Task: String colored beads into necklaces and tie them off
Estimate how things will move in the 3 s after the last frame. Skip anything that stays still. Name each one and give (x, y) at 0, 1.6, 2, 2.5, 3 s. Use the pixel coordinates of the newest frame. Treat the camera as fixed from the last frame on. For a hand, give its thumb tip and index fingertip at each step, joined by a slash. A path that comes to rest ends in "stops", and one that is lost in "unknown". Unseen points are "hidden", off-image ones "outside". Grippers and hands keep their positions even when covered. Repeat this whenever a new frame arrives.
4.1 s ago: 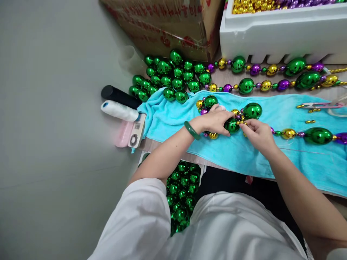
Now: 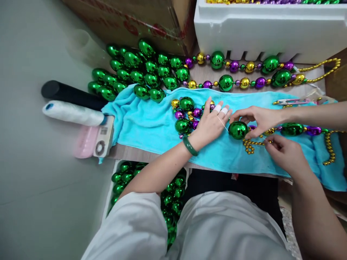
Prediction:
green, purple and gold bead necklace: (236, 126) (232, 118) (237, 118) (236, 128) (238, 129)
left hand: (225, 119)/(233, 111) (239, 106)/(223, 103) (245, 115)/(245, 99) (240, 146)/(244, 133) (235, 116)/(241, 111)

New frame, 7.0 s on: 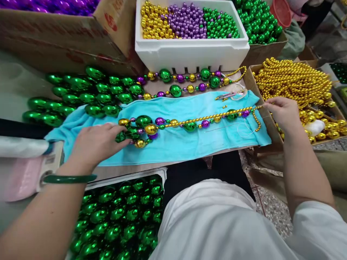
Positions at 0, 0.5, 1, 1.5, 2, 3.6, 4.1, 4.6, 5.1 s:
green, purple and gold bead necklace: (173, 124) (169, 124) (177, 124) (177, 126) (178, 124) (184, 122) (179, 124) (194, 119) (190, 118)
left hand: (131, 139)/(124, 130) (117, 124)/(97, 112) (177, 105)/(179, 93) (207, 139)/(207, 141) (207, 138)/(208, 140) (172, 69)/(175, 71) unknown
right hand: (262, 106)/(262, 107) (275, 97)/(275, 96) (239, 114)/(237, 114) (237, 134)/(237, 130) (244, 123)/(243, 117) (267, 94)/(265, 94) (283, 102)/(284, 102) (263, 80)/(259, 81) (210, 77)/(205, 79)

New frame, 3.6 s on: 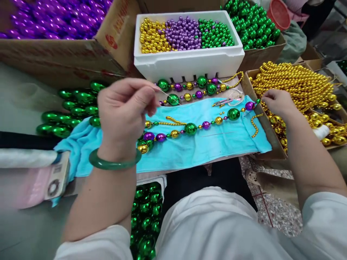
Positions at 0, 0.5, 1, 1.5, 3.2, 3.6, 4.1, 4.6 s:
green, purple and gold bead necklace: (176, 133) (175, 132) (184, 131) (181, 130) (173, 136) (169, 137) (170, 138) (171, 138)
right hand: (263, 100)/(261, 100) (280, 107)/(281, 107) (256, 87)/(253, 88) (200, 88)/(196, 90) (237, 127)/(239, 129) (208, 81)/(203, 89) (211, 84)/(211, 89) (237, 101)/(237, 99)

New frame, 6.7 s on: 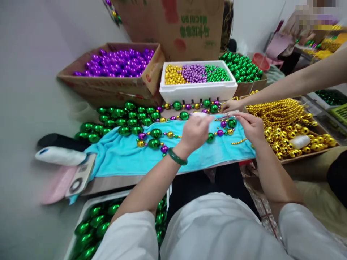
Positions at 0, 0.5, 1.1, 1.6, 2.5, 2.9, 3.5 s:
green, purple and gold bead necklace: (190, 143) (174, 150) (174, 142) (194, 143) (194, 142) (200, 140) (193, 142)
left hand: (208, 126)/(214, 120) (226, 131)/(227, 134) (214, 125)/(216, 127) (215, 115)/(214, 118) (212, 108)/(213, 112) (215, 114)/(218, 113) (199, 112)/(204, 107)
right hand: (238, 118)/(233, 116) (226, 134)/(228, 141) (229, 129)/(229, 129) (232, 125)/(235, 126) (241, 123)/(243, 123) (244, 139)/(244, 140) (240, 118)/(239, 118)

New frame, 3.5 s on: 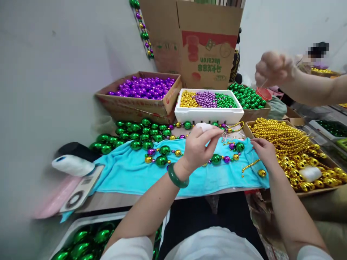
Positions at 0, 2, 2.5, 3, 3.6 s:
green, purple and gold bead necklace: (205, 162) (215, 149) (205, 142) (206, 159) (204, 158)
left hand: (219, 136)/(224, 133) (214, 154)/(213, 150) (204, 153)/(200, 142) (184, 168)/(181, 157) (173, 160)/(173, 161)

